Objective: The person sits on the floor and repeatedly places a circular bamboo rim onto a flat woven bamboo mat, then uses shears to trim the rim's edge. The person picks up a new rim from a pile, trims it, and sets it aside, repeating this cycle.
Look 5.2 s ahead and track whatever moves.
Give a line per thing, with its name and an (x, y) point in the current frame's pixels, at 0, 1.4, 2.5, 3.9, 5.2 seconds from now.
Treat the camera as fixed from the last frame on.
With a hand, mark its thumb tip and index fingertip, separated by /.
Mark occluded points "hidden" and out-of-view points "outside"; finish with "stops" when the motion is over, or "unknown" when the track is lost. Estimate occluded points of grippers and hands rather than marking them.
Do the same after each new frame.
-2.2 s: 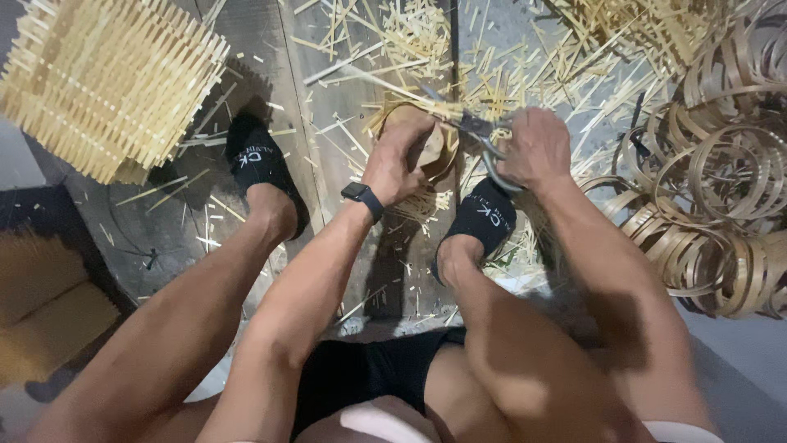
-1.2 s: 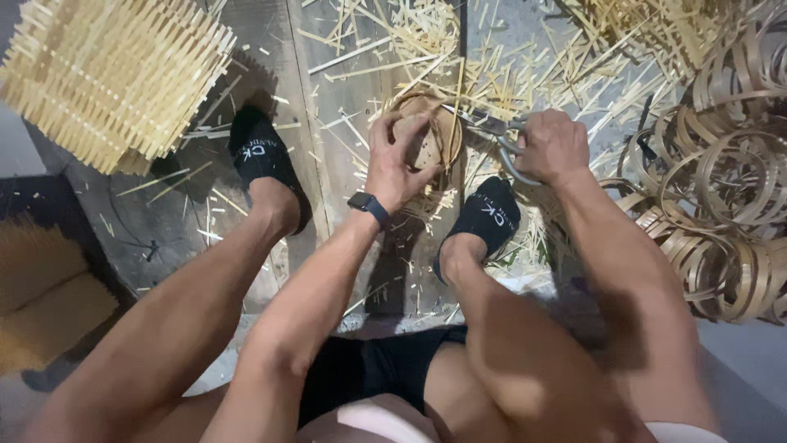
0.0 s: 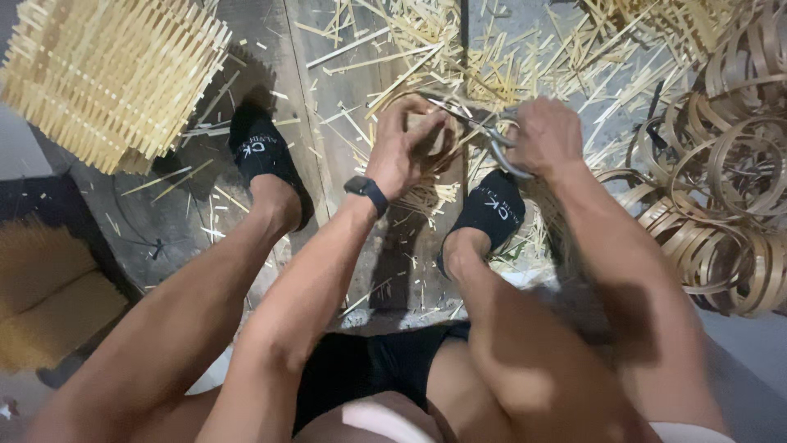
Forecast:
large metal shears: (482, 124) (554, 96) stops
round rimmed bamboo tray: (421, 133) (436, 157) (428, 144) hidden hidden
round wooden mould block: (425, 140) (439, 157) (439, 157) (446, 131) (437, 113)
square woven bamboo mat: (114, 74) (114, 74) (114, 74) (114, 74) (122, 44)
left hand: (428, 158)/(439, 113) (432, 112)/(429, 106) (410, 168)/(415, 155) (397, 47)/(404, 80) (58, 50)/(73, 67)
right hand: (515, 137)/(529, 125) (463, 136)/(468, 139) (457, 163)/(455, 168) (481, 141)/(464, 135) (568, 100)/(563, 102)

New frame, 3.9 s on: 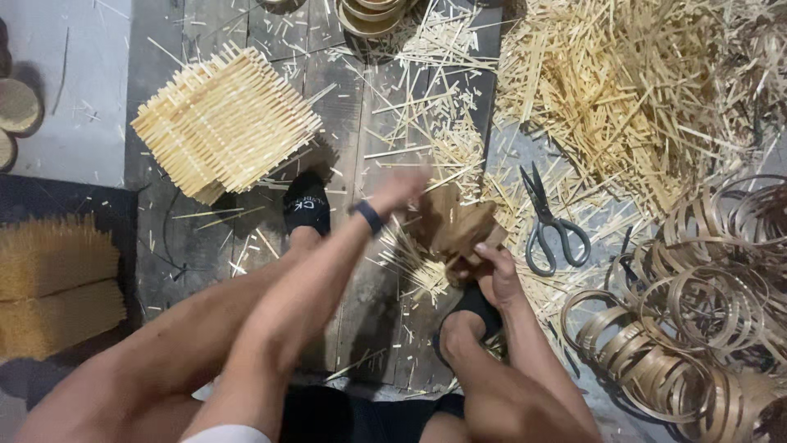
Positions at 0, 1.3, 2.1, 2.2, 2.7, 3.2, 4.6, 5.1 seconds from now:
square woven bamboo mat: (228, 119) (236, 114) (449, 213) (448, 213) (448, 217) (440, 217) stops
left hand: (430, 160)/(429, 185) (183, 107)/(185, 120) (416, 206)/(402, 189) (414, 209)/(397, 188) (418, 225)/(419, 189) (416, 245)/(432, 228) (561, 257)/(571, 264) (544, 280)/(547, 274)
right hand: (485, 245)/(470, 238) (558, 229)/(554, 230) (471, 232)/(479, 235) (468, 234)/(481, 239) (462, 236)/(469, 236) (516, 238)/(525, 237) (568, 323)/(576, 307) (595, 282)/(585, 281)

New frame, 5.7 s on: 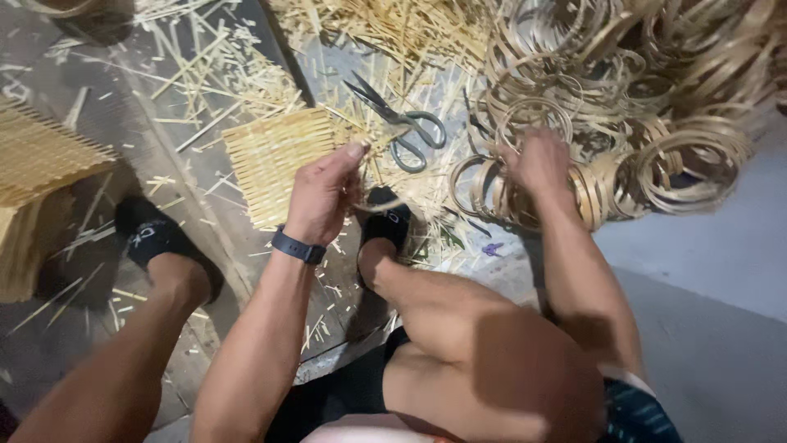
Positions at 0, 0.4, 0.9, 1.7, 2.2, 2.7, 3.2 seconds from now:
circular bamboo rim: (375, 172) (401, 205) (362, 186) (294, 160) (297, 150) (309, 167) (302, 165)
left hand: (355, 150)/(366, 155) (350, 148)/(372, 171) (236, 106)/(282, 165) (235, 103)/(236, 137) (232, 132)/(238, 133) (269, 171)/(261, 164) (263, 164)/(254, 157)
right hand: (500, 144)/(517, 128) (384, 166)/(387, 150) (293, 144)/(300, 140) (319, 81)/(352, 113) (337, 123)/(339, 118) (341, 149)/(343, 141) (335, 144)/(338, 139)

